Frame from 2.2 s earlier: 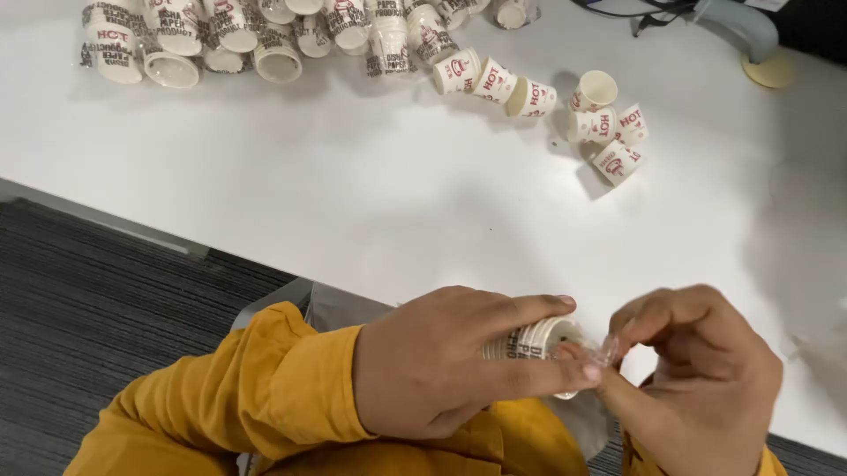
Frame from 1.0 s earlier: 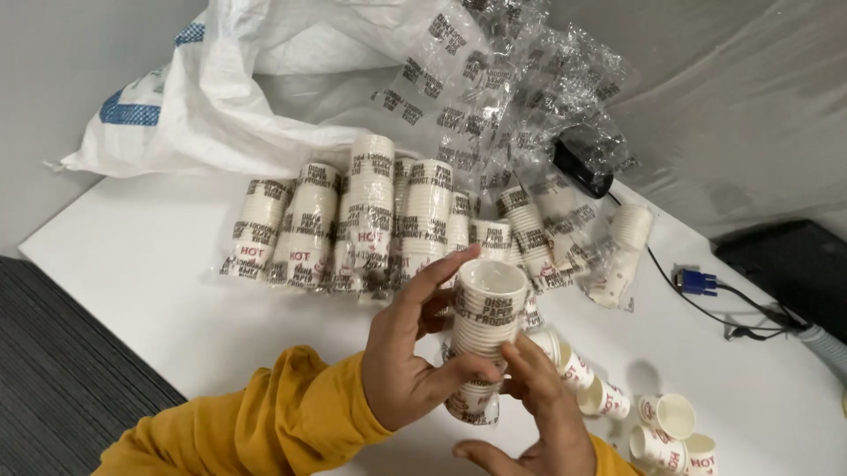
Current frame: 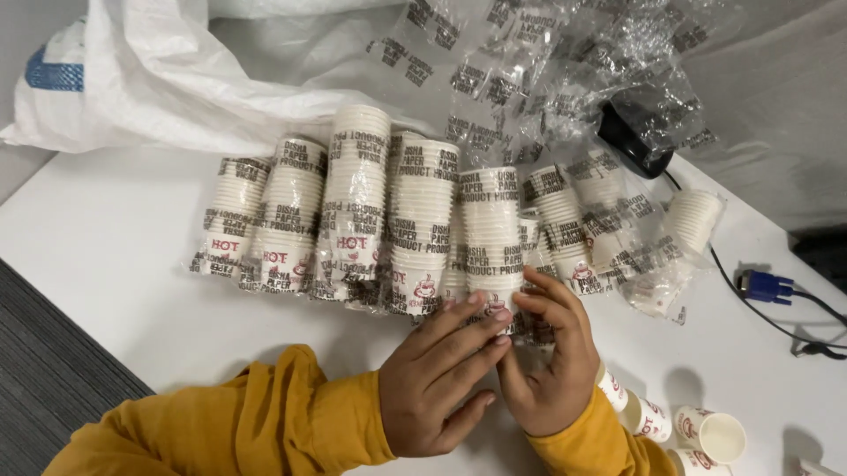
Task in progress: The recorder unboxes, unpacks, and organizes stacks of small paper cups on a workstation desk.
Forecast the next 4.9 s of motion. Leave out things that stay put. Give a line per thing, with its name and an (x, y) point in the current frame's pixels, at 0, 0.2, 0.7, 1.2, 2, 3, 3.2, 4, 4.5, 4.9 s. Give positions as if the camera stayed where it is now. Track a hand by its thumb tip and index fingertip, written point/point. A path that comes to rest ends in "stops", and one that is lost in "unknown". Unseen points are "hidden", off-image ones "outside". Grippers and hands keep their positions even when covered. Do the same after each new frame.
plastic-wrapped sleeve of paper cups: (492, 245) (487, 240) (514, 235) stops
small white HOT paper cup: (610, 389) (610, 389) (610, 389) (610, 389) (618, 402) outside outside outside outside (633, 451)
left hand: (487, 396)/(500, 339) (486, 397)/(497, 333) (501, 426)/(520, 424) (516, 414)/(532, 376) (588, 397)/(624, 385) outside outside outside (591, 454)/(628, 434) (592, 423)/(634, 408)
right hand: (507, 334)/(527, 294) (506, 330)/(523, 291) (609, 393)/(664, 356) outside outside outside outside outside outside outside/(660, 441)

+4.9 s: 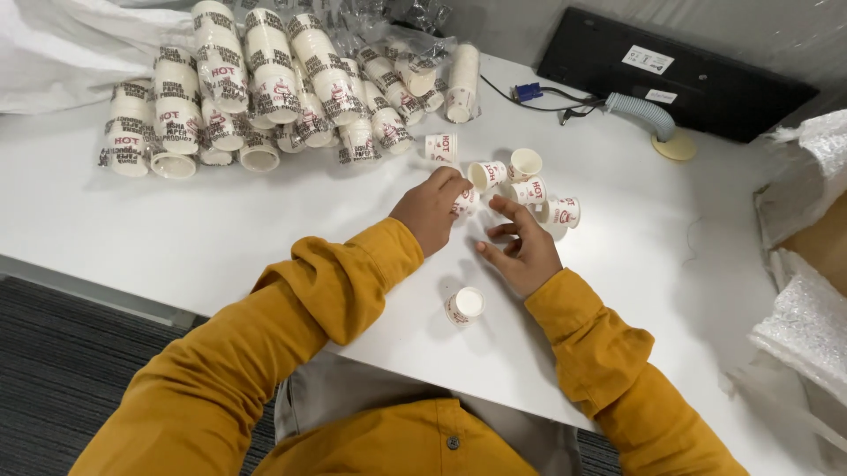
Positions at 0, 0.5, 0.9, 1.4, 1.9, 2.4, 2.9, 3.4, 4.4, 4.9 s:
small white HOT paper cup: (464, 200) (493, 230) (527, 238) (504, 319) (490, 325) (474, 338) (479, 329) (476, 331) (468, 338) (460, 344)
left hand: (453, 218)/(469, 189) (491, 257)/(486, 215) (469, 353)/(485, 237) (459, 376)/(472, 279) (466, 348)/(475, 325) (458, 351)/(469, 323) (458, 363)/(465, 319) (450, 368)/(469, 306) (441, 359)/(463, 333) (433, 360)/(442, 354)
right hand: (478, 248)/(493, 202) (497, 243)/(504, 205) (543, 242)/(525, 207) (517, 335)/(518, 292) (503, 336)/(503, 295) (485, 357)/(480, 308) (478, 354)/(496, 304) (492, 345)/(500, 317) (475, 360)/(479, 331) (464, 375)/(467, 354)

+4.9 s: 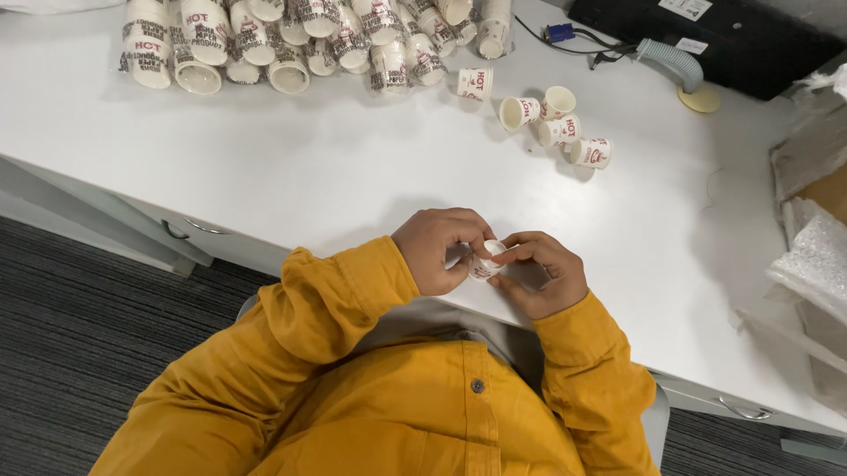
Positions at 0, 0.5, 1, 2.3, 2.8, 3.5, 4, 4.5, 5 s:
small white HOT paper cup: (474, 83) (474, 83) (511, 104) (547, 142) (523, 201) (507, 225) (509, 244) (501, 249) (513, 254)
left hand: (468, 263)/(478, 256) (492, 115)/(506, 62) (505, 122)/(525, 77) (536, 172)/(553, 123) (495, 211)/(512, 178) (493, 229)/(512, 192) (493, 248)/(509, 239) (485, 256)/(499, 252) (463, 244)/(497, 231)
right hand: (493, 283)/(500, 261) (586, 153)/(604, 127) (537, 155)/(548, 138) (557, 157)/(561, 132) (523, 223)/(539, 195) (527, 240)/(538, 210) (519, 267)/(536, 235) (511, 274)/(522, 241) (522, 277)/(527, 239)

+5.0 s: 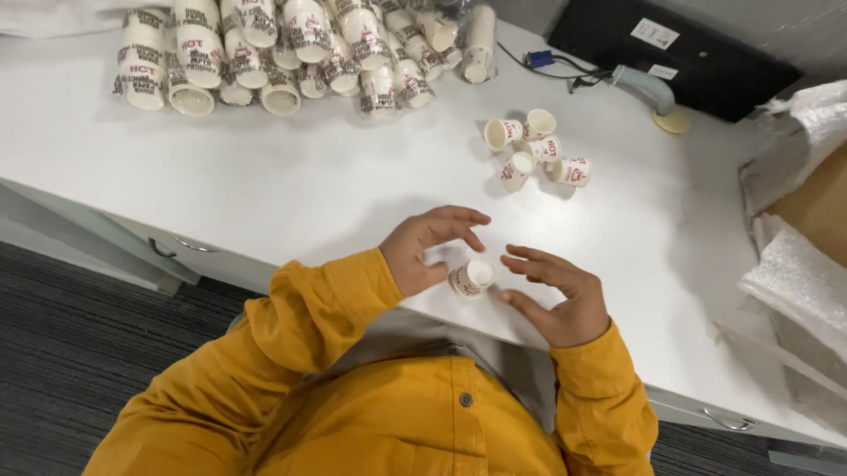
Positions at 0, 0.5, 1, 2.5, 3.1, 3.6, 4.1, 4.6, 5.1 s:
small white HOT paper cup: (516, 171) (519, 164) (519, 185) (515, 275) (500, 274) (485, 284) stops
small white HOT paper cup: (572, 172) (572, 172) (572, 172) (572, 172) (572, 172) (572, 172) (572, 172) (573, 177) (525, 252)
left hand: (445, 266)/(477, 253) (498, 196)/(506, 154) (506, 200)/(523, 154) (498, 282)/(509, 257) (482, 279)/(494, 254) (473, 287)/(479, 271) (486, 221)/(500, 183) (508, 206)/(507, 183) (511, 270)/(537, 232)
right hand: (502, 297)/(505, 260) (529, 192)/(543, 154) (534, 200)/(534, 186) (537, 274)/(530, 248) (505, 289)/(512, 255) (496, 296)/(498, 276) (586, 204)/(612, 167) (577, 197)/(595, 166) (558, 290)/(603, 269)

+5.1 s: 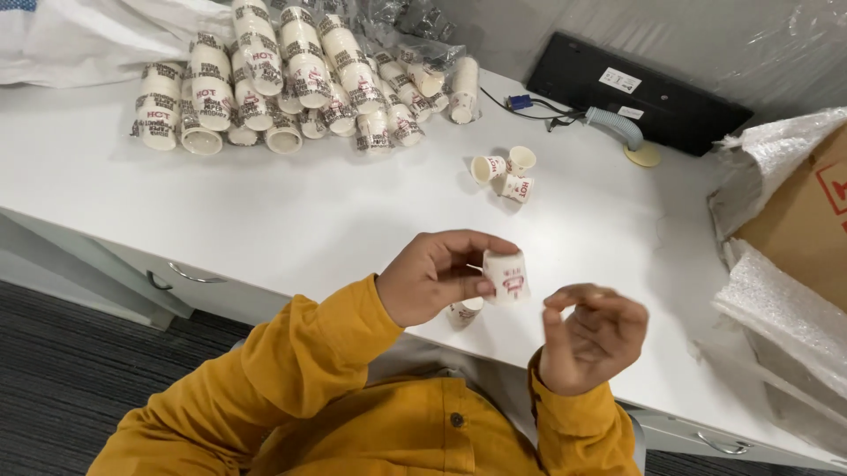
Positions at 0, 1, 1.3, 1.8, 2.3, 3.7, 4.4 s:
small white HOT paper cup: (506, 276) (460, 355) (505, 350) (495, 329) (484, 296) (469, 308) (471, 294)
left hand: (492, 290)/(515, 255) (428, 310)/(456, 306) (497, 396)/(496, 316) (491, 366)/(478, 322) (468, 302)/(474, 276) (454, 317)/(466, 299) (481, 212)/(479, 180)
right hand: (535, 308)/(574, 287) (523, 332)/(492, 322) (581, 315)/(555, 318) (536, 341)/(520, 310) (497, 307)/(504, 287) (484, 325)/(480, 305) (524, 193)/(546, 175)

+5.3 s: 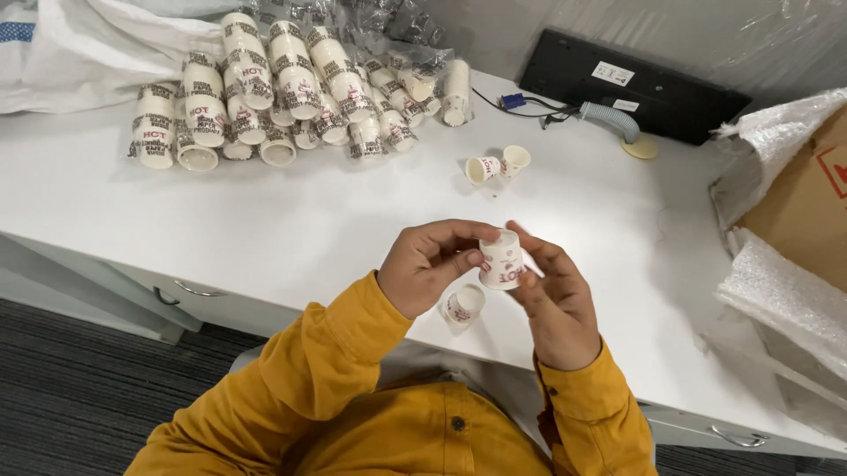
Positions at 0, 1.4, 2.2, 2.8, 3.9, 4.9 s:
small white HOT paper cup: (500, 259) (480, 295) (468, 312) (469, 302) stops
small white HOT paper cup: (483, 168) (483, 168) (483, 168) (483, 168) (532, 250) (485, 282)
left hand: (479, 259)/(494, 238) (455, 293)/(481, 281) (442, 308)/(473, 300) (467, 215)/(489, 178) (525, 283)/(511, 239) (476, 290)/(485, 262)
right hand: (523, 272)/(518, 239) (486, 317)/(498, 282) (476, 330)/(490, 300) (524, 256)/(535, 229) (540, 272)/(545, 229) (495, 303)/(501, 263)

